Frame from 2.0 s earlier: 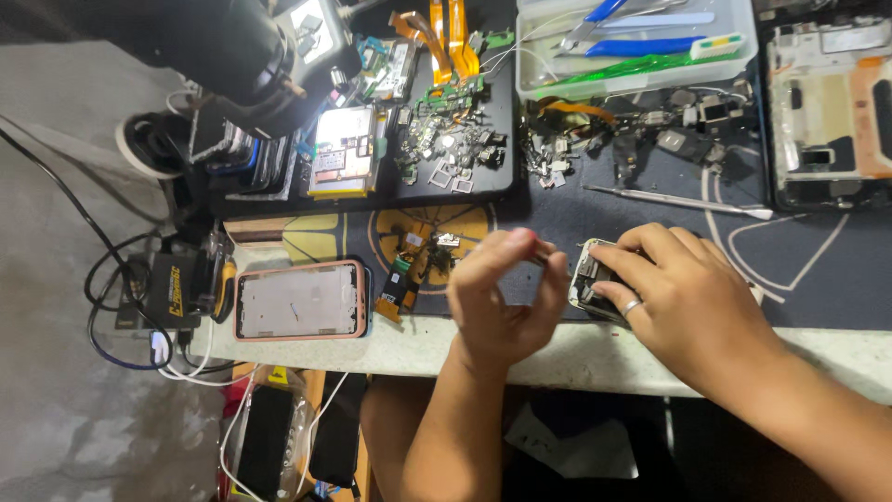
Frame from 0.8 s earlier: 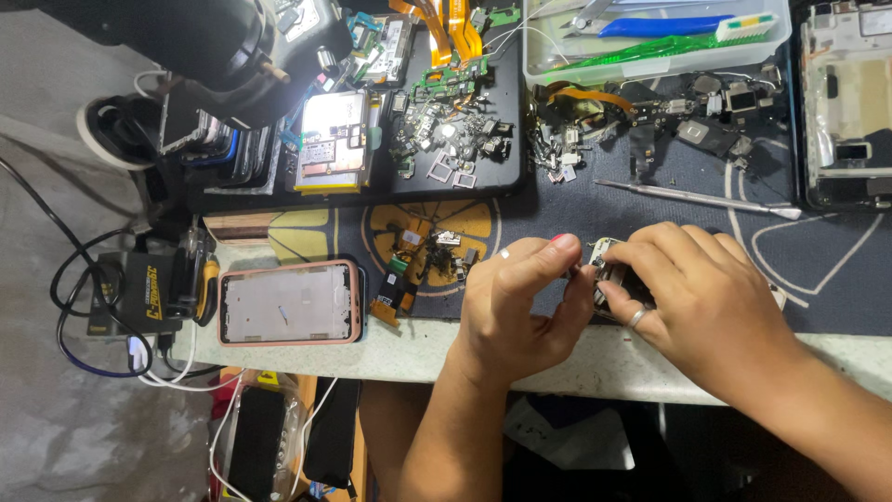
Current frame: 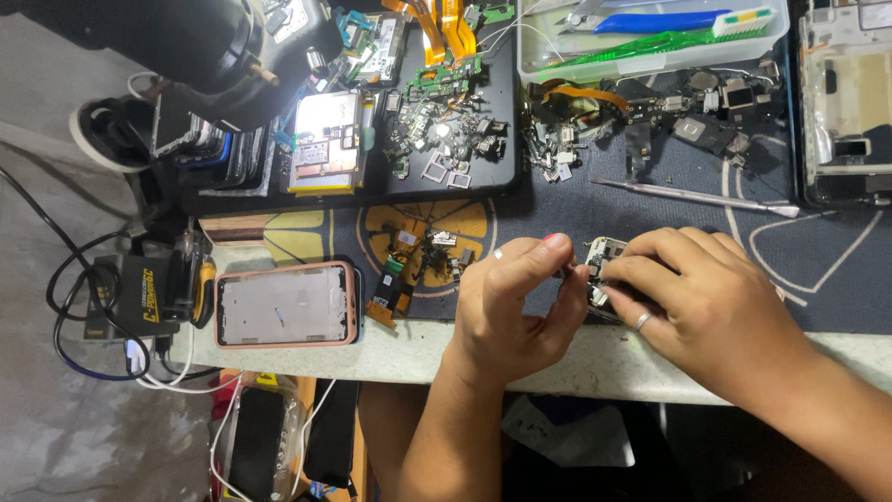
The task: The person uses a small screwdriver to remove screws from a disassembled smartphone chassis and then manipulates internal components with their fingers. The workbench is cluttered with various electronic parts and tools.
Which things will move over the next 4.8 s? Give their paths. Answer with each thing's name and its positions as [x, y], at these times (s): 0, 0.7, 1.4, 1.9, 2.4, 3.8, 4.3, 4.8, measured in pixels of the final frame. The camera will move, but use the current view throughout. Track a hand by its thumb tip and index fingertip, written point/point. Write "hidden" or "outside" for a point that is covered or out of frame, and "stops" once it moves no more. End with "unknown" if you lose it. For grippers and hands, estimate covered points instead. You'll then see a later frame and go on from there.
small silver screwdriver with red cap: [566, 264] [568, 264] [557, 269] [539, 268] [560, 263] [555, 263] [553, 273] [534, 269]
left hand: [581, 265]/[553, 238] [579, 269]/[553, 248] [575, 271]/[539, 249] [552, 261]/[501, 248] [578, 265]/[543, 240] [578, 266]/[528, 239] [573, 276]/[529, 251] [551, 272]/[482, 251]
right hand: [613, 302]/[613, 274] [612, 307]/[614, 271] [604, 307]/[618, 278] [611, 307]/[605, 278] [618, 322]/[596, 286] [617, 313]/[614, 275] [618, 322]/[606, 288] [615, 308]/[607, 271]

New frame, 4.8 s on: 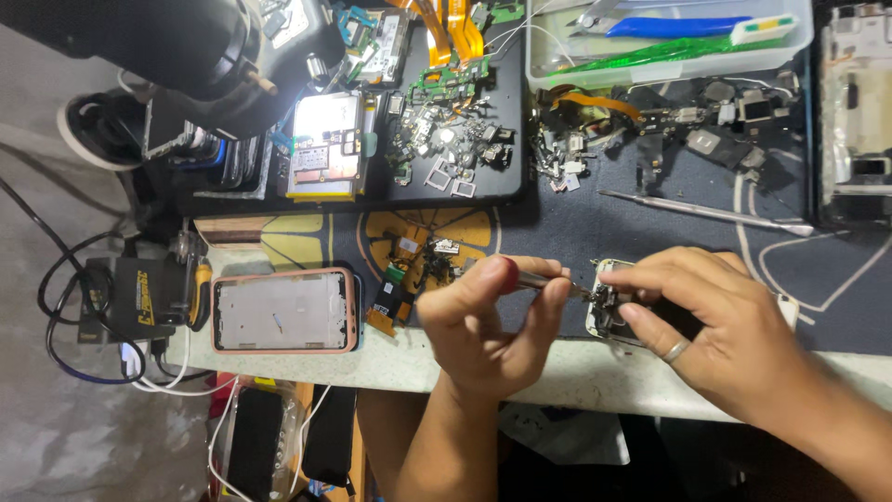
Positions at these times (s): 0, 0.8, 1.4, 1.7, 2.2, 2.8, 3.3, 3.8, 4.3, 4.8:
small silver screwdriver with red cap: [541, 282] [487, 242] [395, 268] [370, 273] [377, 260] [399, 266] [447, 269] [554, 288] [552, 294] [556, 299]
white disassembled smartphone chassis: [686, 308] [693, 324] [698, 333] [676, 330] [676, 330] [683, 322] [675, 310] [670, 306] [672, 312] [674, 315]
small metal bracket: [622, 298] [631, 312] [628, 311] [509, 154] hidden hidden hidden hidden hidden hidden
left hand: [557, 283]/[487, 265] [488, 237]/[413, 212] [390, 262]/[317, 280] [359, 264]/[296, 276] [366, 257]/[304, 264] [389, 266]/[315, 268] [452, 261]/[375, 256] [573, 292]/[531, 269] [573, 300]/[529, 271] [576, 302]/[537, 281]
right hand: [623, 319]/[615, 279] [645, 337]/[650, 313] [652, 333]/[639, 306] [535, 163]/[530, 150] [511, 105]/[479, 106] [626, 344]/[607, 282] [606, 344]/[601, 301] [610, 346]/[617, 305] [623, 335]/[615, 300] [601, 315]/[613, 297]

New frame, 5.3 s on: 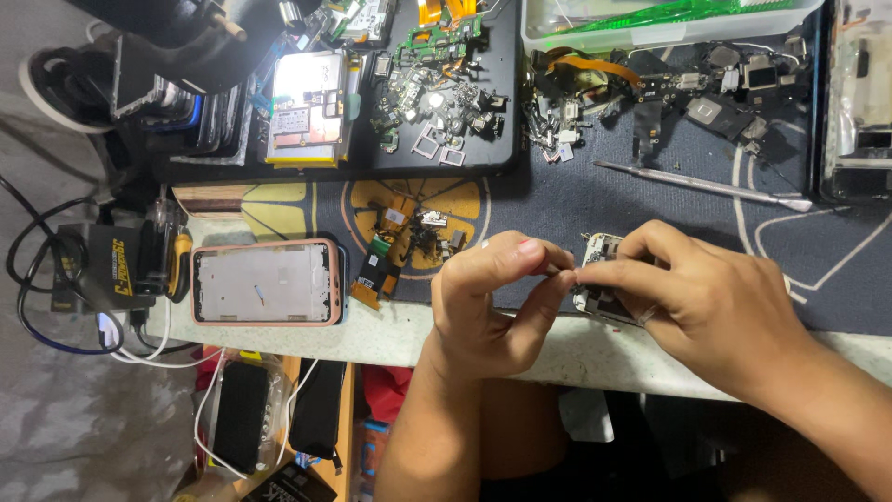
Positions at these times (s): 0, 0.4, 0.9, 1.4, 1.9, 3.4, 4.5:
right hand: [619, 306]/[584, 266] [648, 314]/[602, 279] [660, 316]/[611, 284] [663, 314]/[611, 289] [663, 311]/[609, 290] [611, 305]/[618, 282] [628, 307]/[631, 290]

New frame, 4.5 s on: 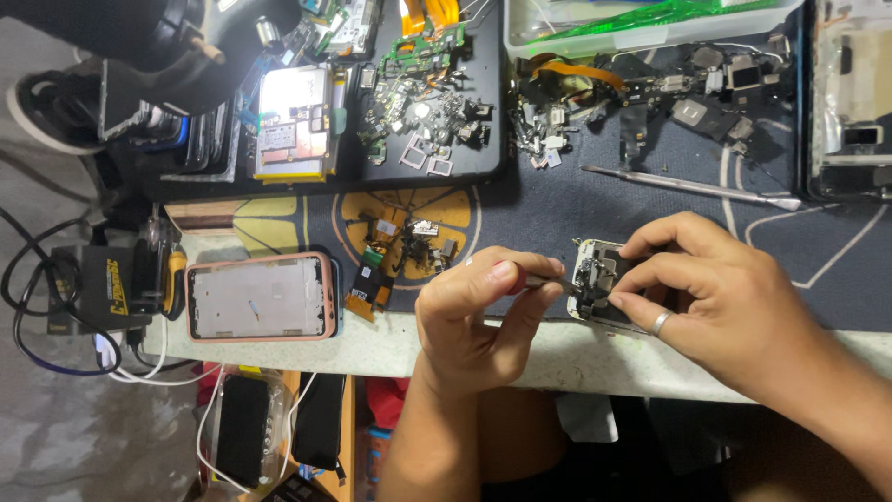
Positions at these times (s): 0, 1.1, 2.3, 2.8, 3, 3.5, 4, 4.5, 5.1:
small silver screwdriver with red cap: [534, 280] [542, 275] [551, 300] [549, 302] [545, 301] [538, 302] [533, 297] stops
left hand: [555, 285]/[501, 261] [557, 282]/[513, 256] [573, 301]/[534, 291] [571, 297]/[533, 302] [571, 299]/[529, 300] [561, 297]/[511, 289] [554, 297]/[505, 285] [563, 294]/[516, 285] [560, 292]/[516, 283]

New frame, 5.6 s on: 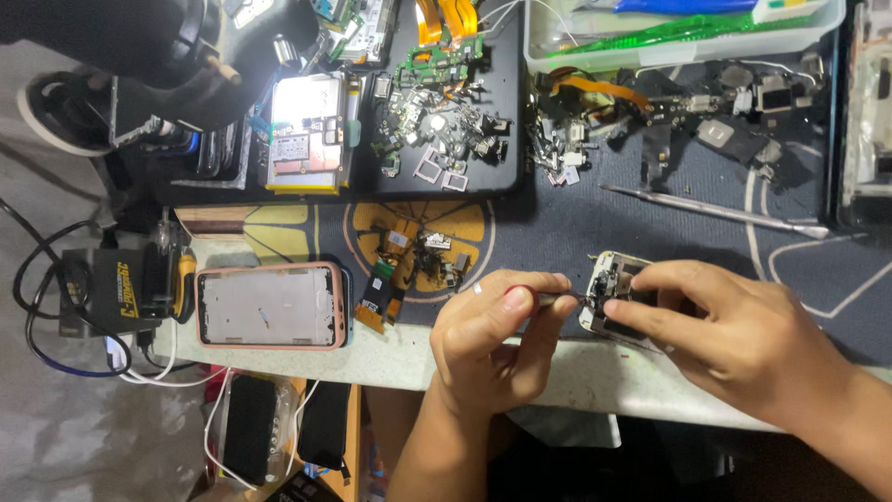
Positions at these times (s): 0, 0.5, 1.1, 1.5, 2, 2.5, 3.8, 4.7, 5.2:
small silver screwdriver with red cap: [546, 298] [535, 283] [552, 306] [542, 295] [542, 309] [550, 311] [587, 313] [543, 357] [541, 358]
left hand: [568, 297]/[518, 286] [555, 286]/[493, 254] [574, 309]/[536, 295] [563, 296]/[517, 279] [562, 309]/[524, 291] [567, 309]/[535, 295] [600, 317]/[598, 315] [556, 349]/[516, 381] [558, 345]/[518, 387]
right hand: [658, 334]/[614, 305] [645, 338]/[615, 301] [647, 342]/[614, 300] [646, 345]/[606, 303] [644, 348]/[602, 308] [639, 351]/[604, 310] stops

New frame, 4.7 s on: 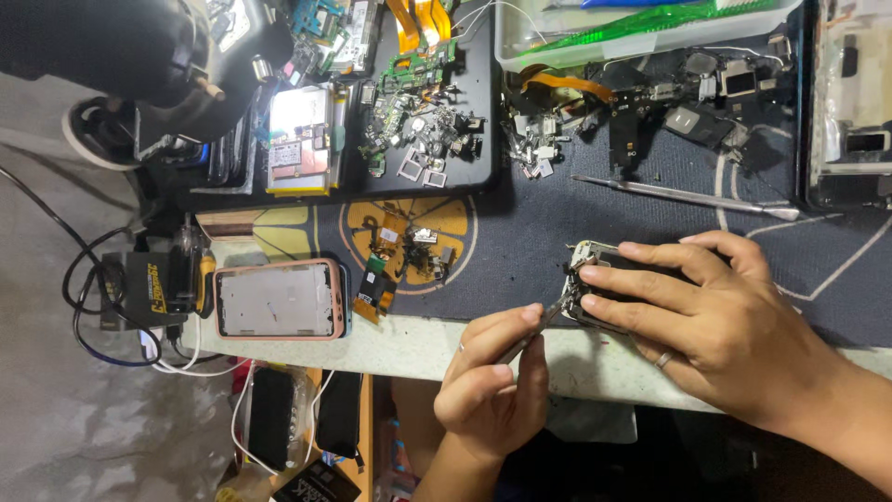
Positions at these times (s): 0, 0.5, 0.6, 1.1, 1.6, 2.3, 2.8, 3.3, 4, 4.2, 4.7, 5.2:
small silver screwdriver with red cap: [523, 343] [522, 344] [525, 343] [551, 340] [559, 331] [458, 349] [491, 336] [482, 327] [469, 339] [463, 336] [496, 334] [496, 334]
white disassembled smartphone chassis: [658, 293] [658, 290] [659, 288] [661, 288] [658, 285] [660, 282] [657, 286] [655, 286] [693, 301] [678, 291] [667, 288] [660, 282]
left hand: [539, 336]/[492, 364] [543, 333]/[496, 370] [541, 332]/[497, 370] [556, 353]/[524, 397] [555, 395]/[544, 403] [474, 350]/[415, 368] [508, 338]/[451, 353] [502, 330]/[447, 349] [470, 340]/[414, 355] [468, 340]/[415, 357] [518, 336]/[456, 357] [522, 337]/[455, 358]
right hand: [628, 340]/[588, 301] [625, 341]/[585, 302] [624, 339]/[586, 301] [636, 337]/[592, 300] [631, 331]/[590, 294] [631, 330]/[591, 290] [623, 328]/[594, 290] [607, 321]/[587, 275] [598, 318]/[602, 300] [605, 319]/[603, 301] [602, 319]/[602, 305] [606, 318]/[585, 292]

